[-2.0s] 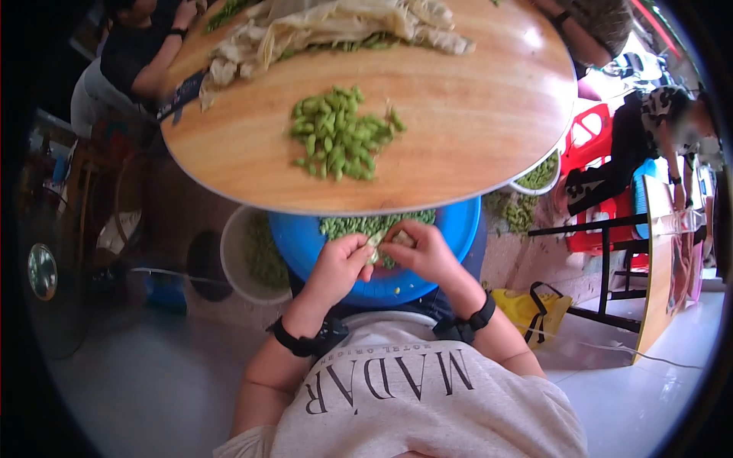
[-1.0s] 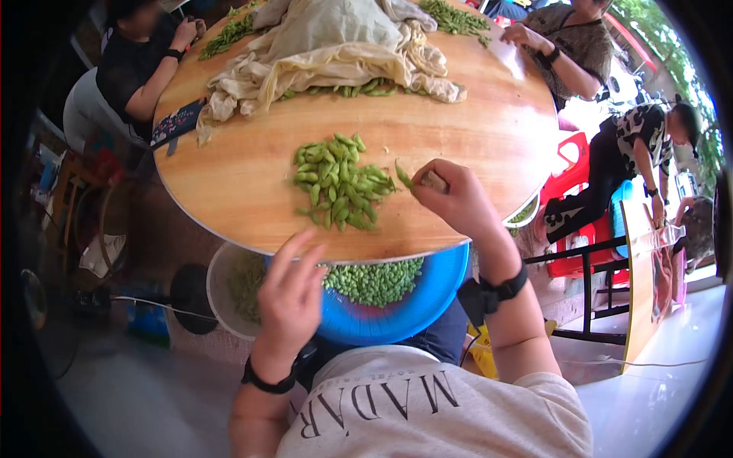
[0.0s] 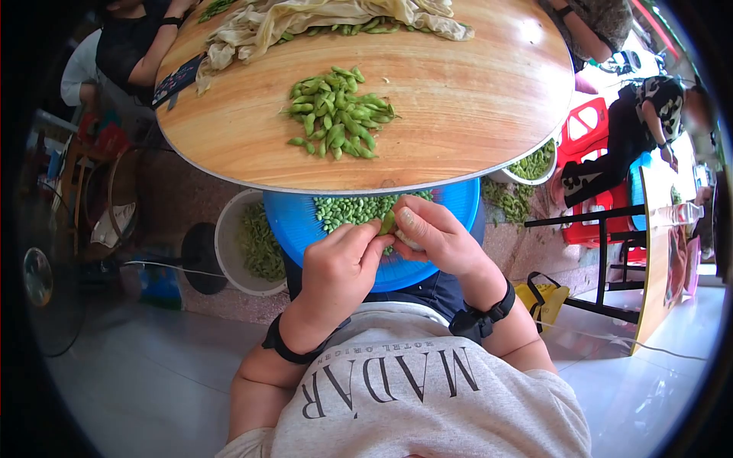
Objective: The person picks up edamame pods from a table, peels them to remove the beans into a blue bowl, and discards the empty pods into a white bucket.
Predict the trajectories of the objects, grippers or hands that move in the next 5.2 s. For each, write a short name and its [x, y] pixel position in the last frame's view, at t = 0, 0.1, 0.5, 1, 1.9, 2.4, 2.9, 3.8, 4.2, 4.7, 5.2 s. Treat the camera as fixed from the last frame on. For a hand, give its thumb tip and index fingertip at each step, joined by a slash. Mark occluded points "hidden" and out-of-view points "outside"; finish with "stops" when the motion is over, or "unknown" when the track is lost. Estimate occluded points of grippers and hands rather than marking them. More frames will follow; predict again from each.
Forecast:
green edamame pod: [388, 223] [387, 223] [383, 229] [382, 233] [371, 223] [372, 230] [377, 221] [366, 223] [362, 231] hidden hidden
left hand: [385, 238]/[380, 226] [385, 239]/[380, 227] [381, 240]/[381, 232] [380, 243]/[378, 233] [359, 217]/[365, 224] [372, 238]/[376, 237] [369, 225]/[368, 222] [362, 219]/[352, 212] [355, 232]/[352, 225] [244, 244]/[239, 234] [376, 181]/[382, 173]
right hand: [402, 209]/[397, 236] [400, 212]/[396, 236] [397, 213]/[391, 239] [387, 219]/[392, 238] [380, 233]/[382, 234] [374, 229]/[378, 228] [385, 220]/[388, 219] [377, 224]/[388, 222] [366, 241]/[367, 238] [408, 121]/[419, 117] [397, 98]/[405, 95]

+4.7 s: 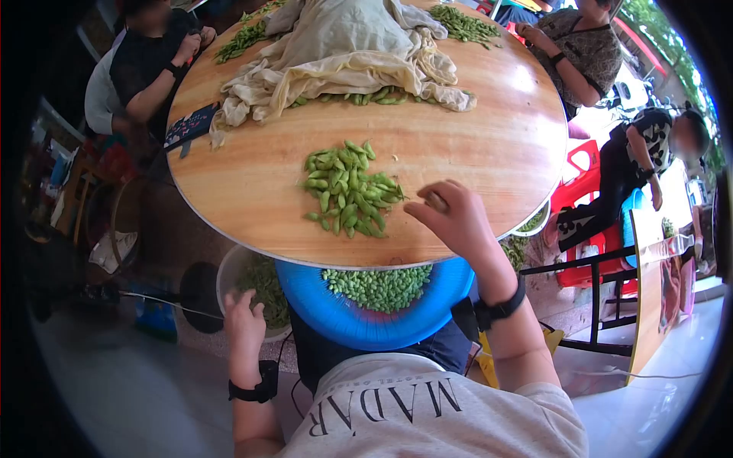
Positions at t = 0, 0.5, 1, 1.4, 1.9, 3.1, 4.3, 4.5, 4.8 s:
green edamame pod: hidden [402, 172] [401, 246] [387, 274] [391, 296] [380, 307] hidden hidden hidden
green edamame pod: [312, 216] [312, 216] [312, 216] [312, 216] [312, 216] hidden [321, 222] [334, 262] [347, 277]
left hand: [258, 304]/[252, 293] [389, 264]/[393, 255] [399, 253]/[402, 238] [391, 281]/[389, 277] [392, 301]/[385, 296] [370, 300]/[374, 305] [304, 221]/[307, 213] [318, 263]/[321, 256] [343, 288]/[346, 280]
right hand: [418, 207]/[427, 202] [407, 177]/[413, 173] [411, 256]/[408, 243] [420, 257]/[404, 282] [396, 288]/[397, 305] [385, 317]/[399, 311] [380, 314]/[384, 305] [366, 277]/[369, 267] [359, 294]/[362, 281]

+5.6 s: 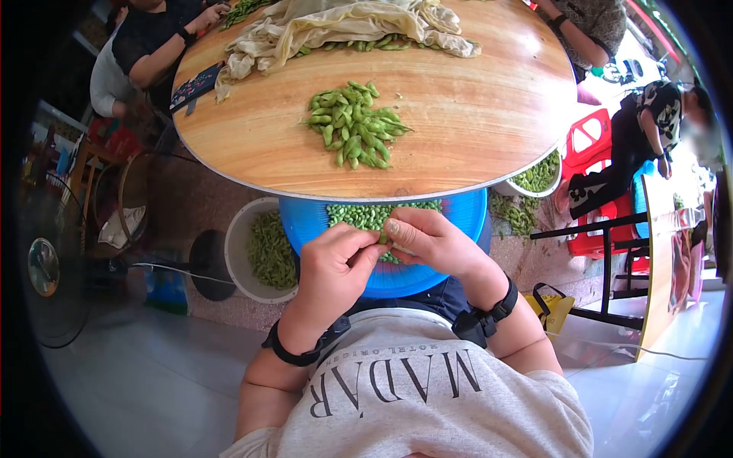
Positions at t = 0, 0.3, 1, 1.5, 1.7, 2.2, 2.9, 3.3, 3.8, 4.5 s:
green edamame pod: [384, 237] [381, 230] [394, 239] [400, 228] [409, 228] [411, 233] [395, 237] [382, 247] [372, 237] hidden
left hand: [379, 246]/[377, 237] [379, 240]/[379, 235] [387, 235]/[391, 242] [383, 235]/[382, 230] [389, 238]/[389, 230] [391, 240]/[391, 236] [382, 231]/[382, 236] [377, 239]/[382, 246] [365, 226]/[372, 235] [320, 141]/[312, 129]
right hand: [389, 222]/[389, 247] [385, 222]/[390, 244] [397, 241]/[398, 241] [401, 232]/[395, 230] [404, 232]/[403, 241] [406, 234]/[404, 242] [398, 238]/[400, 236] [383, 249]/[390, 245] [381, 242]/[383, 233] [388, 232]/[395, 223]

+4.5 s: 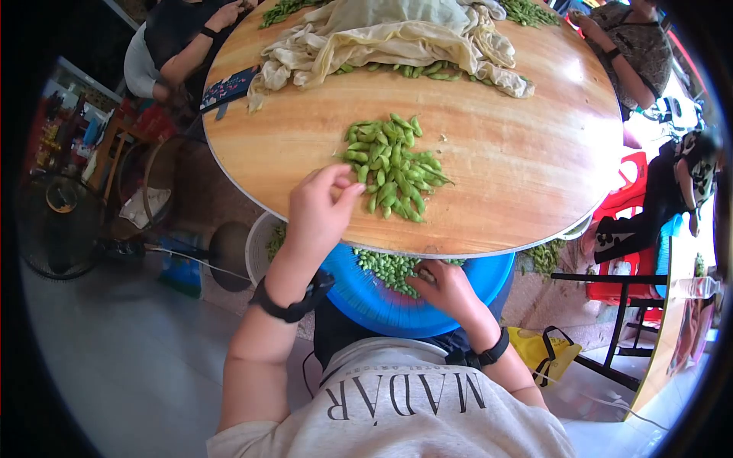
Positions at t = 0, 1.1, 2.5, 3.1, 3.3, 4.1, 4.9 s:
green edamame pod: [362, 174] [388, 293] [398, 305] hidden hidden hidden hidden
green edamame pod: hidden hidden hidden [352, 156] [358, 149] [408, 283] [416, 298]
left hand: [353, 185]/[346, 170] [388, 303]/[388, 293] [391, 307]/[392, 302] [333, 178]/[333, 168] [346, 151]/[346, 141] [401, 291]/[402, 278] [400, 279]/[409, 291]
right hand: [411, 282]/[419, 272] [394, 284]/[387, 300] [395, 315]/[395, 309] [413, 285]/[420, 281] [423, 294]/[427, 292] [424, 272]/[413, 294] [423, 301]/[429, 306]

